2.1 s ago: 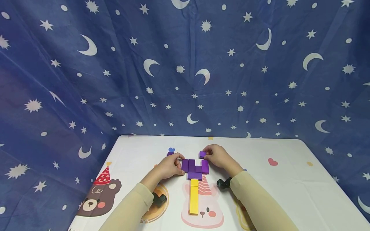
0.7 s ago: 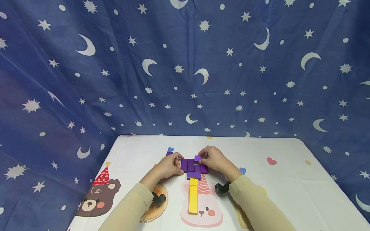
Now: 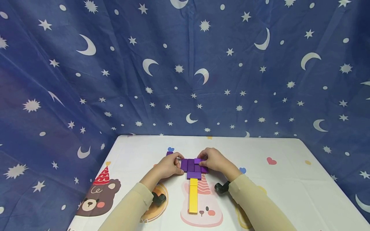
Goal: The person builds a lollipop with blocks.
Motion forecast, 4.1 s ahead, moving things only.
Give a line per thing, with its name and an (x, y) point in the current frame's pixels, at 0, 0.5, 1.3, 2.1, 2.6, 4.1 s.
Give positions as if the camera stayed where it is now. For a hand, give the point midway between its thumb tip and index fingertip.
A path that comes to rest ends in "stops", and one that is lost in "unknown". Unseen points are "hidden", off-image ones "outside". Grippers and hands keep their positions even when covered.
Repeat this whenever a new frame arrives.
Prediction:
right hand: (198, 162) (198, 162) (202, 162) (206, 166) stops

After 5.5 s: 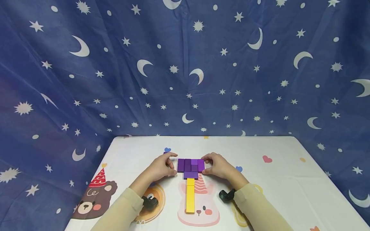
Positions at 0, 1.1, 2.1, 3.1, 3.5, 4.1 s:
dark purple rectangular block: (166, 153) (166, 153) (166, 158) (172, 155) (174, 154) (179, 151)
left hand: (177, 164) (164, 158) (165, 159) (171, 155) (173, 154) (178, 151)

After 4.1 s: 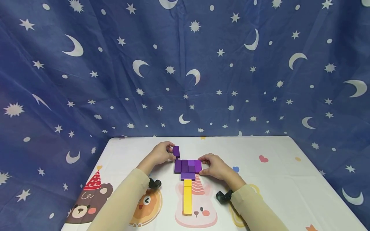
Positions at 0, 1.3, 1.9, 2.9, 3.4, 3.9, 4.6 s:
dark purple rectangular block: (176, 152) (180, 154) (181, 154) (186, 156) stops
left hand: (175, 152) (178, 150) (178, 150) (181, 154) stops

